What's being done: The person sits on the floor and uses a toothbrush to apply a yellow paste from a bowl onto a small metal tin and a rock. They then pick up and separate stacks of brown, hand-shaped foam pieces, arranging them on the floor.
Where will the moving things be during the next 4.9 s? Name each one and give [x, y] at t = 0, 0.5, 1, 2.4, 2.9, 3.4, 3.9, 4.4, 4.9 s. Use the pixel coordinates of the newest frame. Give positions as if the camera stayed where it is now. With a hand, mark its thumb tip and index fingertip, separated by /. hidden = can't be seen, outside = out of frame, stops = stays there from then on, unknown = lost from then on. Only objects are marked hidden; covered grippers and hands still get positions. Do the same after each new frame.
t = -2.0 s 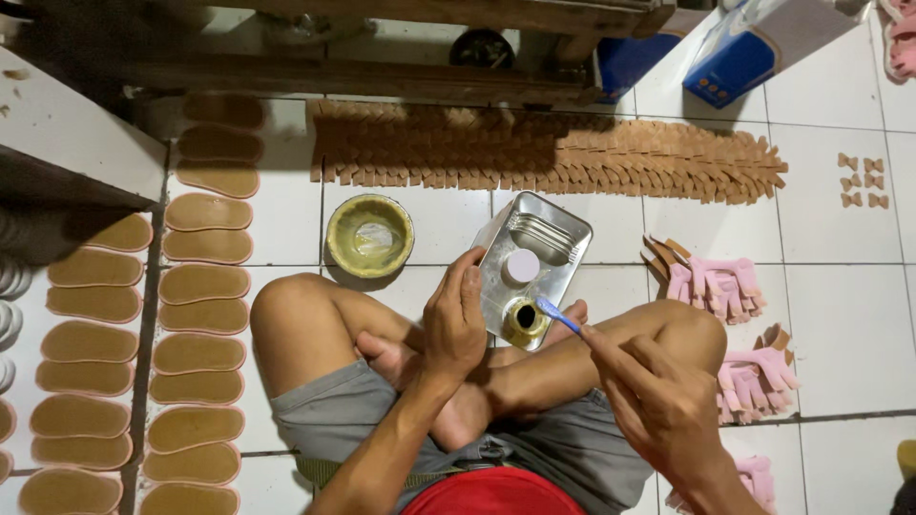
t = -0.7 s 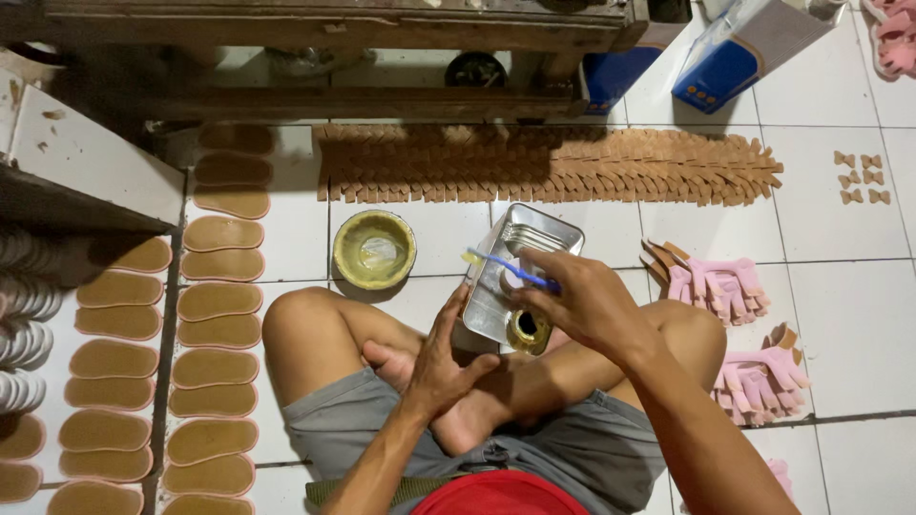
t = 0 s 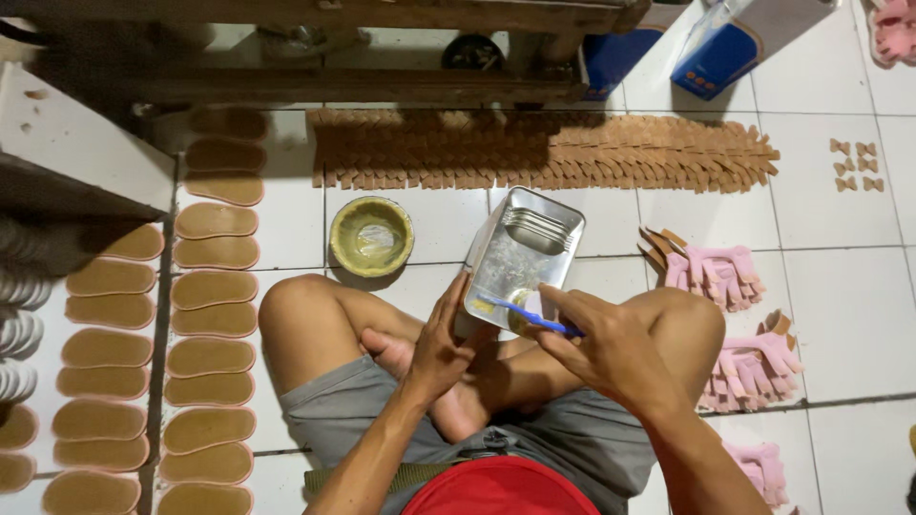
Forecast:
blue toothbrush: [530, 316] [545, 299] [541, 223] outside outside [714, 156] [647, 246] [613, 247] [612, 260]
rectangular metal tin: [522, 263] [518, 261] [512, 275] outside outside outside stops
round white cap: [527, 308] [524, 302] outside stops
yellow paste bowl: [372, 236] [372, 236] [372, 236] [372, 236] [372, 236] [372, 236] [361, 216] [371, 67] hidden
left hand: [479, 337]/[463, 273] [488, 332]/[458, 273] [474, 327]/[450, 284] [454, 305]/[454, 324] [423, 287]/[433, 287] [378, 276]/[381, 269] [353, 249]/[357, 246] [328, 71]/[332, 74] [373, 12]/[364, 8]
right hand: [545, 338]/[546, 288] [550, 307]/[543, 274] [553, 250]/[541, 243] outside outside [693, 152]/[680, 156] [628, 261]/[616, 256] [601, 263]/[595, 255] [598, 269]/[595, 262]

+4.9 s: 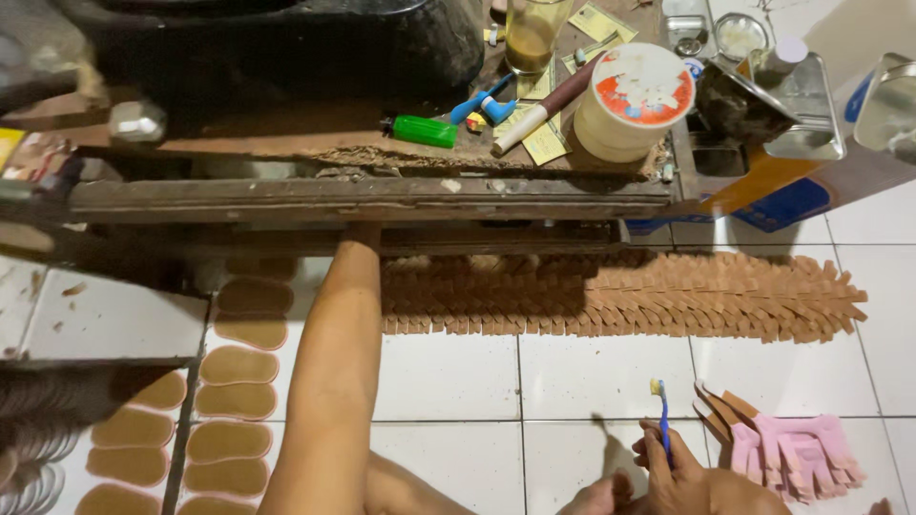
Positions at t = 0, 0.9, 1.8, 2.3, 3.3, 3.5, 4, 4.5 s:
blue toothbrush: [664, 418] [637, 398] outside outside outside outside outside outside
left hand: [400, 161]/[393, 155] [312, 440]/[314, 440] outside outside outside outside outside outside
right hand: [647, 429]/[642, 417] [627, 418]/[621, 403] outside outside outside outside outside outside

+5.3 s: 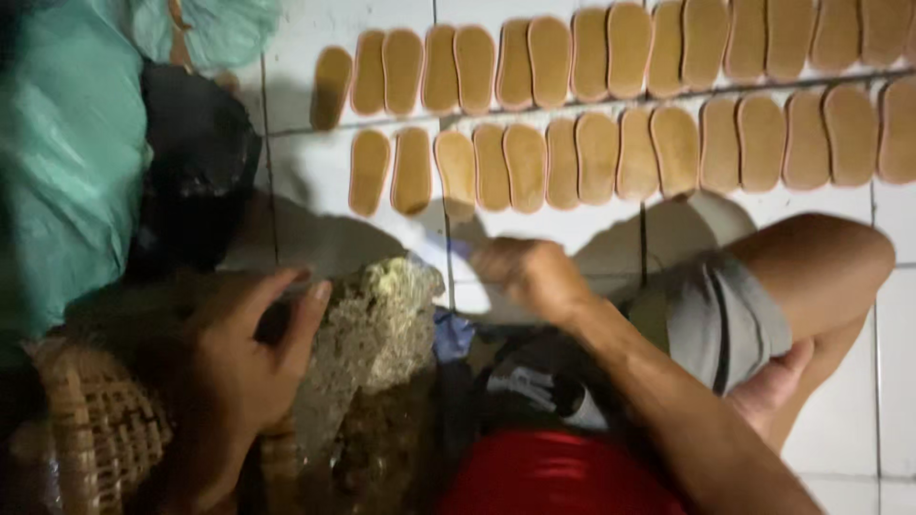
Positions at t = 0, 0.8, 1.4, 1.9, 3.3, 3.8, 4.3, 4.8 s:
blue toothbrush: [451, 246] [457, 280] [394, 390] [436, 338] [406, 316] [434, 280] [466, 269] [428, 354]
left hand: [322, 287]/[304, 267] [311, 299]/[296, 287] stops
right hand: [514, 266]/[475, 258] [485, 307]/[482, 291] [457, 425]/[432, 400] [465, 372]/[454, 346] [445, 376]/[424, 341] [464, 338]/[463, 336] [491, 307]/[484, 301] [470, 391]/[448, 374]

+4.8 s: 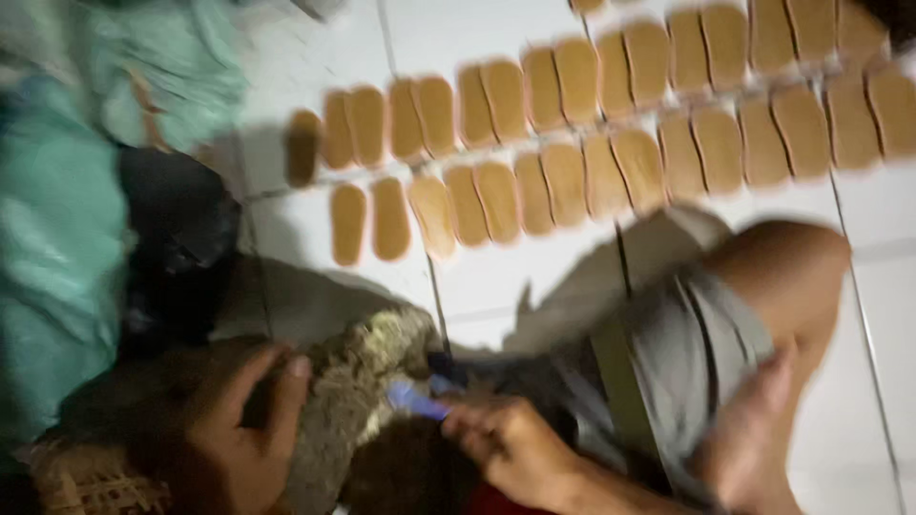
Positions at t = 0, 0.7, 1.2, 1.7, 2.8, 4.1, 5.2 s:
blue toothbrush: [419, 402] [442, 322] [398, 327] [413, 354] [301, 374] [307, 354] [358, 405]
left hand: [297, 362]/[283, 352] [298, 365]/[281, 354] [298, 361]/[282, 348] [283, 352]/[278, 335] [228, 335]/[224, 296] [242, 329]/[245, 291] [243, 330]/[237, 292]
right hand: [465, 435]/[442, 420] [477, 348]/[458, 329] [443, 359]/[409, 324] [443, 398]/[420, 358] [387, 433]/[324, 370] [400, 421]/[345, 362] [421, 437]/[380, 390]

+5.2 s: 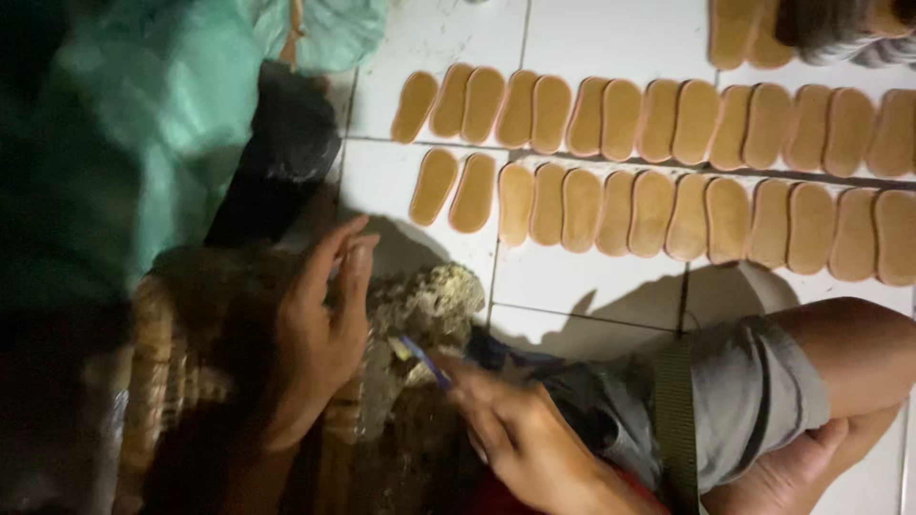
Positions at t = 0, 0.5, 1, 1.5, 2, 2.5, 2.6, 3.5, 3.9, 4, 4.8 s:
blue toothbrush: [424, 360] [423, 322] [691, 341] outside outside outside outside outside stops
left hand: [360, 253]/[360, 218] [351, 245]/[350, 212] [341, 240]/[335, 210] [539, 229]/[543, 213] outside outside outside outside outside outside outside
right hand: [473, 410]/[448, 354] [474, 385]/[451, 357] [722, 340]/[656, 331] outside outside outside outside outside outside outside outside

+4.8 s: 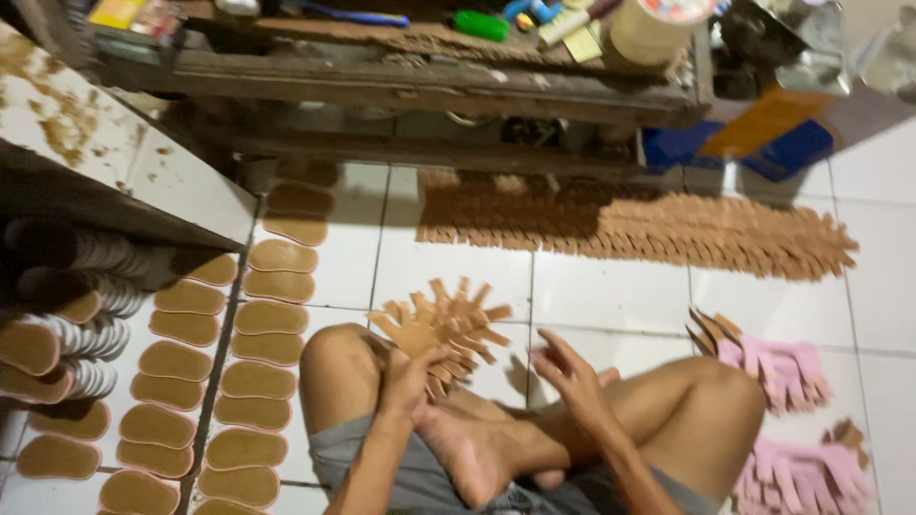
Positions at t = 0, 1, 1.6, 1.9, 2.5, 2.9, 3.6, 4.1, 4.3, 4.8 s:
stack of brown hand-shaped foam pieces: [441, 329] [534, 347] [562, 342] [530, 351] [524, 371] [541, 353] [513, 366] [500, 355] [458, 302] [449, 227]
left hand: [444, 347]/[444, 329] [480, 354]/[493, 334] [392, 352]/[406, 334] [506, 349]/[519, 334] [501, 366]/[499, 349] [465, 352]/[464, 318] [508, 370]/[514, 344] [490, 361]/[500, 333] [448, 302]/[455, 286] [446, 207]/[451, 209]
right hand: [537, 360]/[536, 334] [582, 355]/[576, 352] [594, 346]/[589, 355] [571, 361]/[559, 356] [567, 369]/[562, 398] [589, 359]/[577, 374] [580, 360]/[560, 364] [546, 355]/[528, 365] [533, 333]/[519, 323] [541, 325]/[532, 328]

